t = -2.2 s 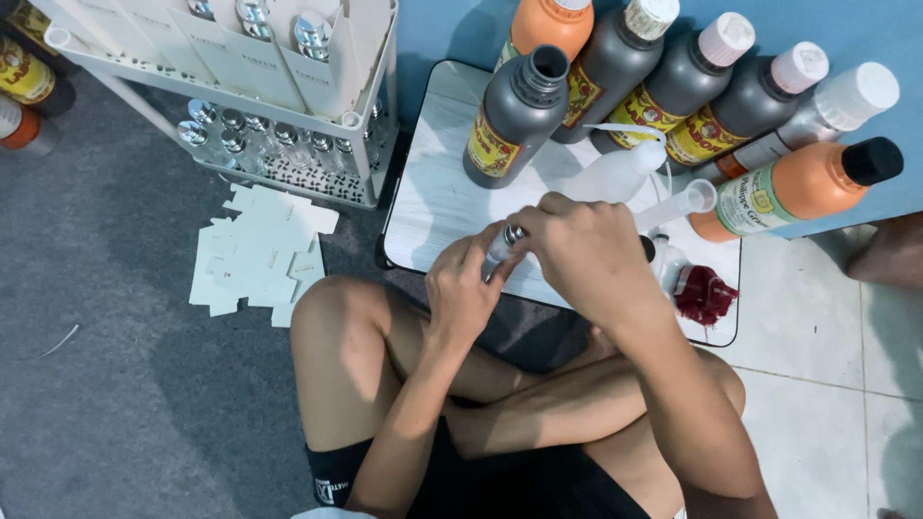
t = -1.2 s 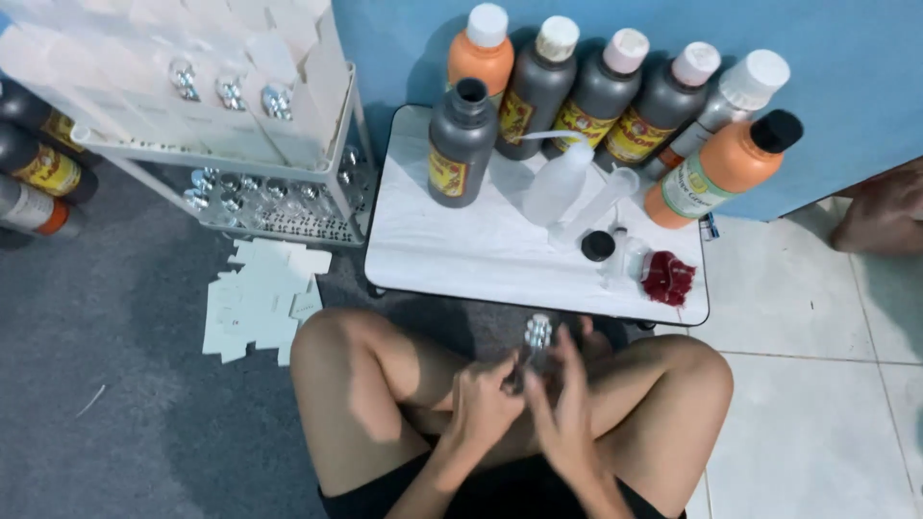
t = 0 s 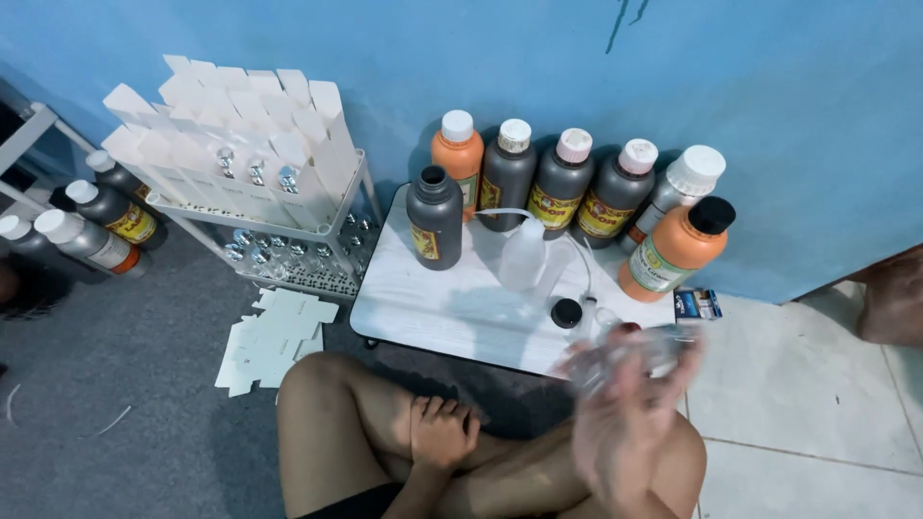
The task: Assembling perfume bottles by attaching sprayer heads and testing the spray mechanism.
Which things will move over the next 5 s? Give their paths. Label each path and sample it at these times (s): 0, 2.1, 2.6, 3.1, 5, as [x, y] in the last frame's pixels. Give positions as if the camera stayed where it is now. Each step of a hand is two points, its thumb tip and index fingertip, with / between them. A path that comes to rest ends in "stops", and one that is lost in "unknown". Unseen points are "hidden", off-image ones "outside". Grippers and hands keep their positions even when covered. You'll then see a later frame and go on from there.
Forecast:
clear glass perfume bottle with silver sprayer: [627, 360] [587, 390] [644, 339] [518, 413] [698, 377]
right hand: [627, 369]/[695, 326] [572, 426]/[618, 382] [603, 362]/[676, 350] [533, 430]/[558, 324] [665, 379]/[740, 372]

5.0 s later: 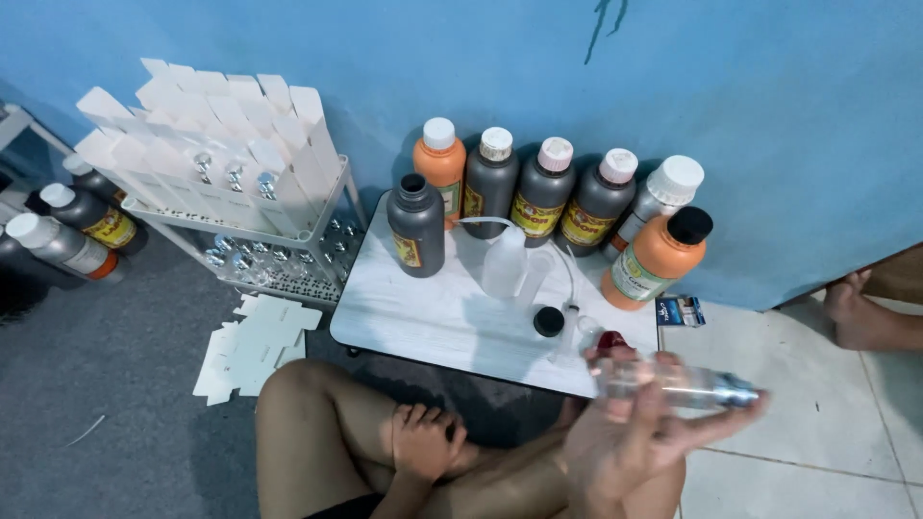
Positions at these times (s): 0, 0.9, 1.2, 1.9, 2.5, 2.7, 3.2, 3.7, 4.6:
clear glass perfume bottle with silver sprayer: [668, 386] [619, 353] [520, 390] [645, 363] [511, 383] [590, 338] [631, 337] [618, 339] [579, 393]
right hand: [635, 389]/[709, 381] [574, 362]/[681, 329] [507, 424]/[568, 341] [599, 379]/[709, 335] [515, 403]/[540, 329] [556, 371]/[635, 303] [612, 346]/[699, 312] [607, 345]/[684, 310] [587, 408]/[590, 321]

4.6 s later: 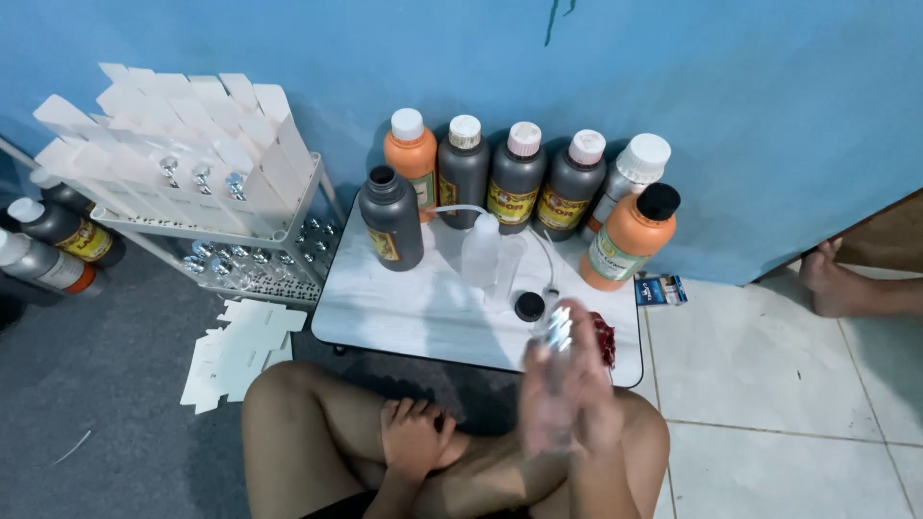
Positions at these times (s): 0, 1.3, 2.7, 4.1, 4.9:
clear glass perfume bottle with silver sprayer: [551, 378] [481, 416] [486, 398] [478, 423] outside
left hand: [447, 412]/[434, 415] [441, 412]/[430, 409] [442, 412]/[432, 415] [447, 421]/[439, 415] [446, 442]/[435, 439]
right hand: [558, 391]/[559, 306] [483, 411]/[520, 360] [493, 386]/[529, 342] [471, 425]/[500, 369] outside/[421, 455]

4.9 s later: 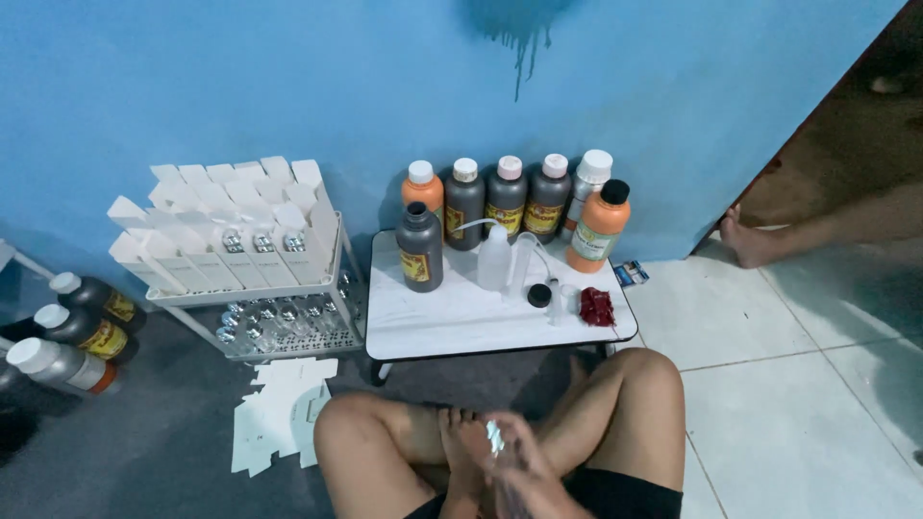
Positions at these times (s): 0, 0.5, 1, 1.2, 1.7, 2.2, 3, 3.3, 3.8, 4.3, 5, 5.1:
clear glass perfume bottle with silver sprayer: [503, 473] [570, 469] [608, 413] [610, 386] [607, 387] [590, 373] [592, 352] [571, 384] [606, 289] [593, 265] [510, 418] [548, 333]
left hand: [496, 425]/[485, 428] [489, 439]/[463, 408] [479, 425]/[460, 396] [482, 405]/[454, 401] [477, 405]/[453, 408] [475, 402]/[456, 404] [486, 411]/[474, 409] [461, 371]/[461, 371] [404, 299]/[373, 284] stops
right hand: [496, 453]/[500, 405] [566, 446]/[578, 402] [604, 401]/[609, 360] [605, 372]/[598, 341] [603, 379]/[602, 356] [588, 363]/[588, 344] [593, 343]/[592, 308] [574, 374]/[565, 340] [602, 285]/[616, 262] [584, 259]/[610, 232] [511, 401]/[495, 379] [547, 330]/[543, 292]

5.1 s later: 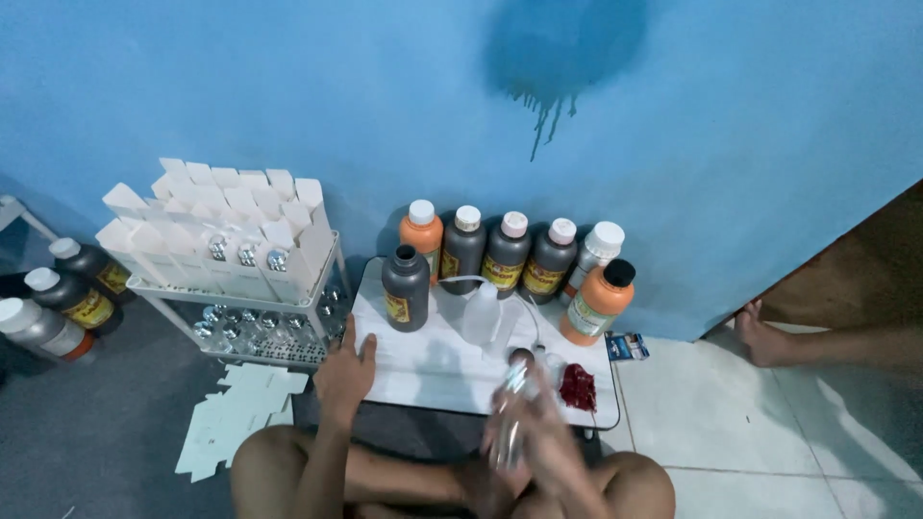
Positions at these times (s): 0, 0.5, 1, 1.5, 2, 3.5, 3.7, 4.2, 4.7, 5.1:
clear glass perfume bottle with silver sprayer: [511, 415] [534, 400] [551, 371] [556, 365] [570, 372] [480, 475] [518, 417] [532, 390] [555, 361] [516, 422]
left hand: [372, 338]/[349, 315] [374, 334]/[353, 316] [376, 339]/[353, 321] [375, 342]/[351, 324] [380, 351]/[356, 333] [376, 341]/[351, 324] stops
right hand: [509, 413]/[515, 366] [518, 399]/[542, 353] [542, 358]/[566, 321] [549, 356]/[583, 332] [561, 359]/[598, 333] [494, 439]/[488, 426] [505, 419]/[516, 403] [536, 385]/[560, 360] [550, 372]/[565, 359] [521, 411]/[525, 404]

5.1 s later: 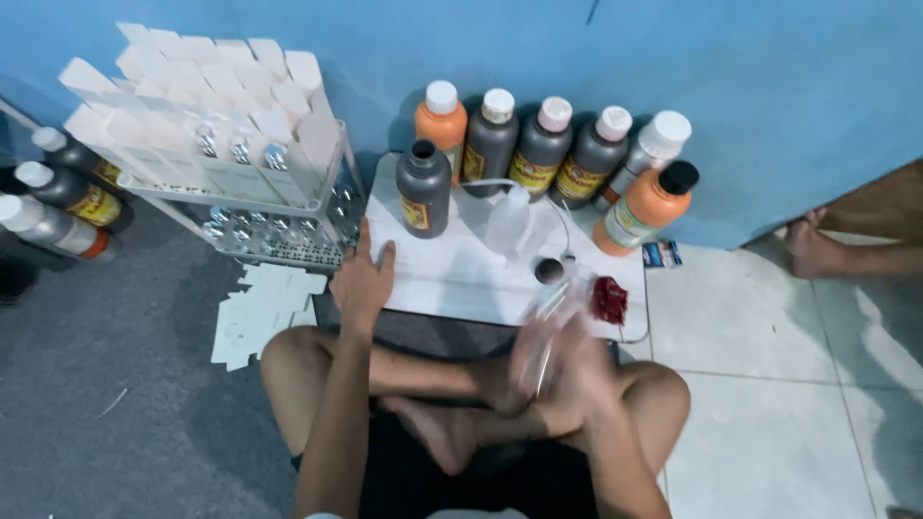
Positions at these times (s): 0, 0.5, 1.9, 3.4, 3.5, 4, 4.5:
clear glass perfume bottle with silver sprayer: [548, 339] [601, 290] [565, 322] [612, 298] [561, 329] [501, 395] [486, 431]
right hand: [555, 328]/[559, 321] [622, 271]/[620, 261] [569, 326]/[571, 297] [600, 287]/[627, 265] [556, 331]/[559, 323] [522, 372]/[501, 364] [489, 395]/[492, 350]

